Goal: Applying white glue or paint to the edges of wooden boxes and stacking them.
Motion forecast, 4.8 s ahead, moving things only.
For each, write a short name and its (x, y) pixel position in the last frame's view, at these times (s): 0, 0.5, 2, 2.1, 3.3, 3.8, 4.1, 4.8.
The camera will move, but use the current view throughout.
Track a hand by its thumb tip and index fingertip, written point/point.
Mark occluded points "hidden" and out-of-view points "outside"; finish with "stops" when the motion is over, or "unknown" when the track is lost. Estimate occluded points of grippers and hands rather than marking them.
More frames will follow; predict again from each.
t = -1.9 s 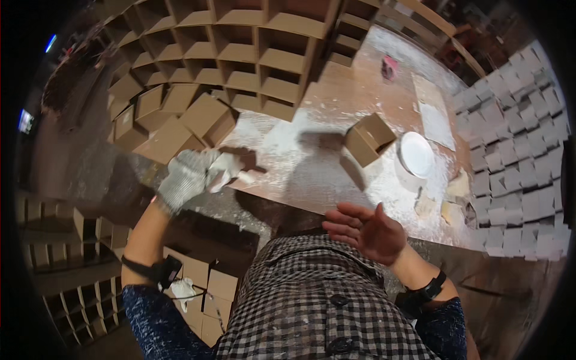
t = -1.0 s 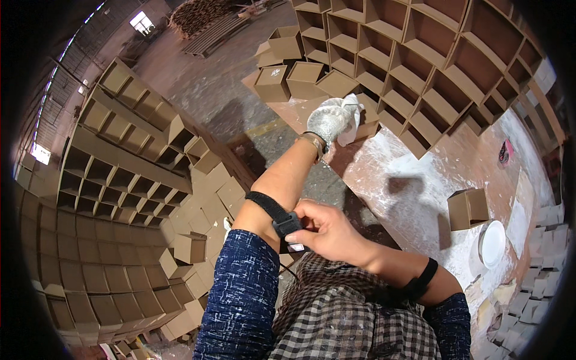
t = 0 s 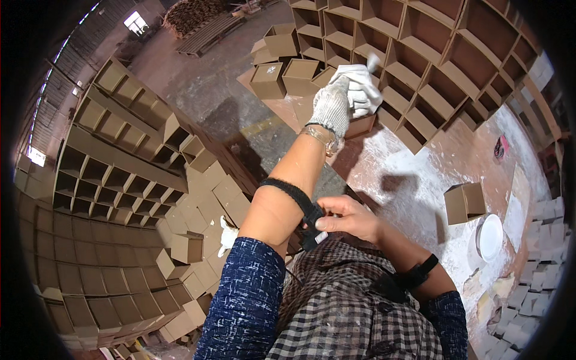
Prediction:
white disposable glove: (362, 87) (383, 140) (359, 220) hidden hidden (362, 221) (364, 208) (367, 181)
left hand: (350, 79)/(362, 83) (374, 114)/(384, 126) (364, 191)/(361, 182) (362, 192)/(360, 183) (362, 194)/(359, 186) (361, 196)/(358, 188) (362, 194)/(360, 186) (360, 162)/(356, 156)
right hand: (315, 224)/(308, 221) (332, 233)/(337, 217) (300, 213)/(308, 211) (303, 218)/(309, 213) (323, 199)/(318, 187) (310, 214)/(301, 195) (296, 221)/(287, 200) (319, 222)/(318, 226)

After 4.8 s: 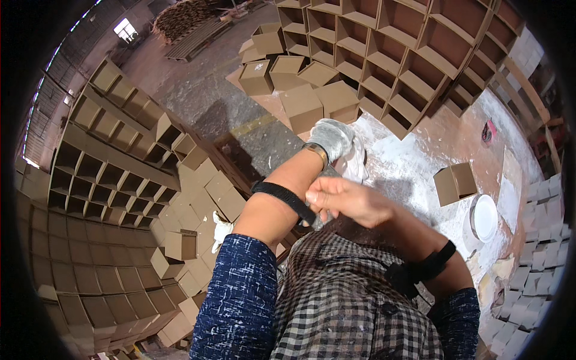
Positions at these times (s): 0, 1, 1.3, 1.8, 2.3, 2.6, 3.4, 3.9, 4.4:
white disposable glove: (355, 165) (357, 103) (331, 104) (367, 153) (385, 127) (387, 130) (374, 186) (381, 166) (402, 172)
left hand: (346, 146)/(342, 142) (345, 93)/(357, 98) (346, 98)/(345, 106) (367, 150)/(361, 140) (369, 111)/(376, 118) (379, 110)/(389, 119) (383, 171)/(384, 179) (353, 144)/(364, 158) (355, 156)/(348, 161)
right hand: (306, 196)/(306, 203) (333, 213)/(324, 193) (325, 216)/(321, 202) (317, 227)/(326, 221) (338, 231)/(341, 220) (343, 224)/(341, 214) (392, 198)/(384, 181) (406, 175)/(397, 162) (411, 173)/(403, 162)

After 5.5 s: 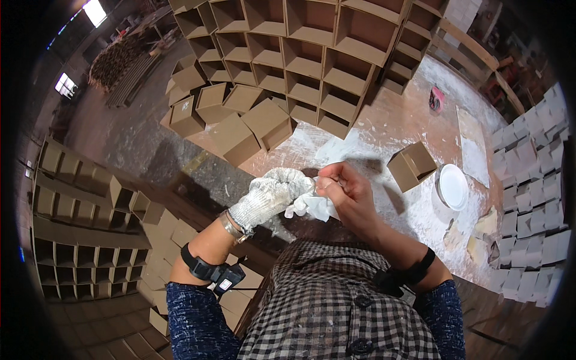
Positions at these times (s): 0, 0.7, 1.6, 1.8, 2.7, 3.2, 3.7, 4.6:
white disposable glove: (313, 203) (332, 166) (349, 279) (365, 289) (407, 269) (430, 204) (443, 211) (428, 207)
left hand: (299, 196)/(307, 189) (332, 206)/(327, 206) (288, 358)/(339, 312) (350, 326)/(348, 304) (445, 325)/(463, 258) (415, 201)/(427, 188) (461, 169)/(444, 179) (459, 163)/(437, 172)
right hand: (324, 182)/(321, 177) (339, 178)/(331, 170) (393, 326)/(393, 312) (405, 322)/(407, 310) (435, 308)/(440, 298) (455, 198)/(453, 194) (483, 158)/(479, 155) (464, 141)/(447, 128)

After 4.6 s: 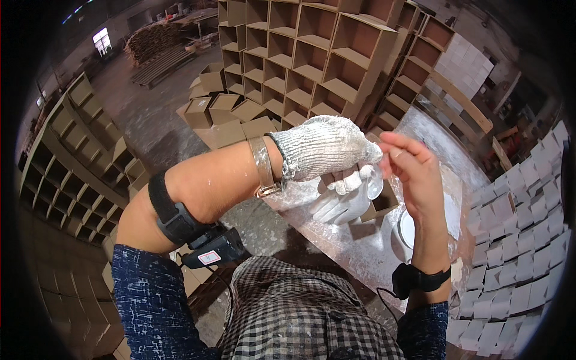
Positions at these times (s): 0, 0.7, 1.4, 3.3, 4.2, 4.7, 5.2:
white disposable glove: (349, 193) (346, 191) (322, 163) (305, 158) (287, 163) (291, 152) (250, 173)
left hand: (375, 158)/(363, 170) (361, 173)/(357, 169) (339, 191)/(344, 186) (309, 220)/(317, 214) (266, 176)/(271, 176) (268, 194)/(269, 174) (228, 137)/(233, 131)
right hand: (390, 149)/(378, 140) (367, 175)/(365, 177) (322, 173)/(317, 169) (298, 141)/(288, 139) (288, 169)/(283, 169) (309, 155)/(291, 152) (299, 187)/(289, 185)

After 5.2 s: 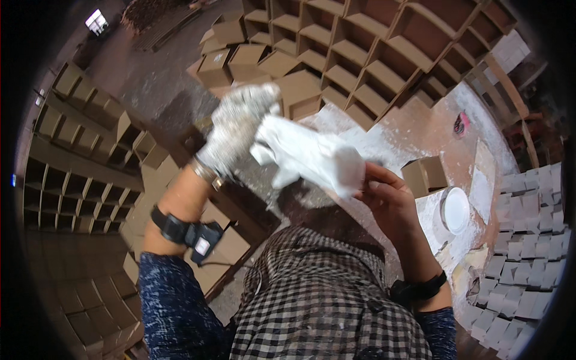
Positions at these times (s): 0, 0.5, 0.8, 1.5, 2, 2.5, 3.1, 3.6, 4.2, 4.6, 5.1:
white disposable glove: (306, 155) (232, 172) (256, 195) (257, 193) (257, 194) (263, 195) (274, 209) (273, 205) (273, 187) (280, 178) (291, 195)
left hand: (269, 103)/(275, 94) (247, 134)/(253, 126) (251, 151)/(242, 159) (256, 156)/(247, 168) (268, 159)/(255, 170) (277, 160)/(265, 171) (283, 183)/(277, 185) (280, 179)/(275, 183) (280, 158)/(275, 161) (295, 156)/(287, 160) (298, 173)/(294, 170)
right hand: (371, 178)/(357, 172) (256, 325)/(257, 324) (263, 326)/(262, 320) (247, 325)/(245, 327) (243, 327)/(250, 335) (257, 320)/(258, 320) (265, 323)/(263, 321) (258, 318)/(260, 307) (268, 279)/(273, 267) (261, 297)/(246, 291) (270, 300)/(256, 295)

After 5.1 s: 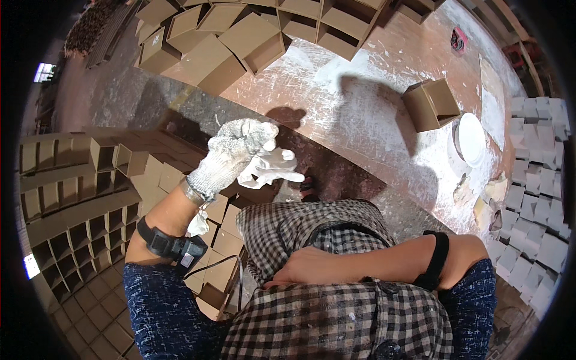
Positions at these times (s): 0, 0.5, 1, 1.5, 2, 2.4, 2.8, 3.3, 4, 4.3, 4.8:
white disposable glove: (270, 168) (279, 168) (263, 118) (309, 121) (371, 116) (346, 125) (375, 115) (368, 97) (360, 103) (368, 105) (377, 114)
left hand: (270, 140)/(266, 135) (279, 149)/(279, 139) (258, 91)/(263, 64) (240, 43)/(259, 51) (353, 137)/(342, 136) (349, 128)/(344, 125) (365, 169)/(361, 160) (376, 188)/(389, 177) (363, 180)/(373, 168) (355, 117)/(347, 83) (322, 106)/(325, 93)
right hand: (280, 292)/(266, 286) (262, 303)/(252, 306) (329, 184)/(327, 178) (383, 120)/(373, 120) (393, 108)/(373, 112) (381, 119)/(357, 119) (373, 114)/(366, 111) (368, 105)/(356, 92) (352, 104)/(345, 98) (368, 106)/(361, 94) (392, 125)/(376, 104)

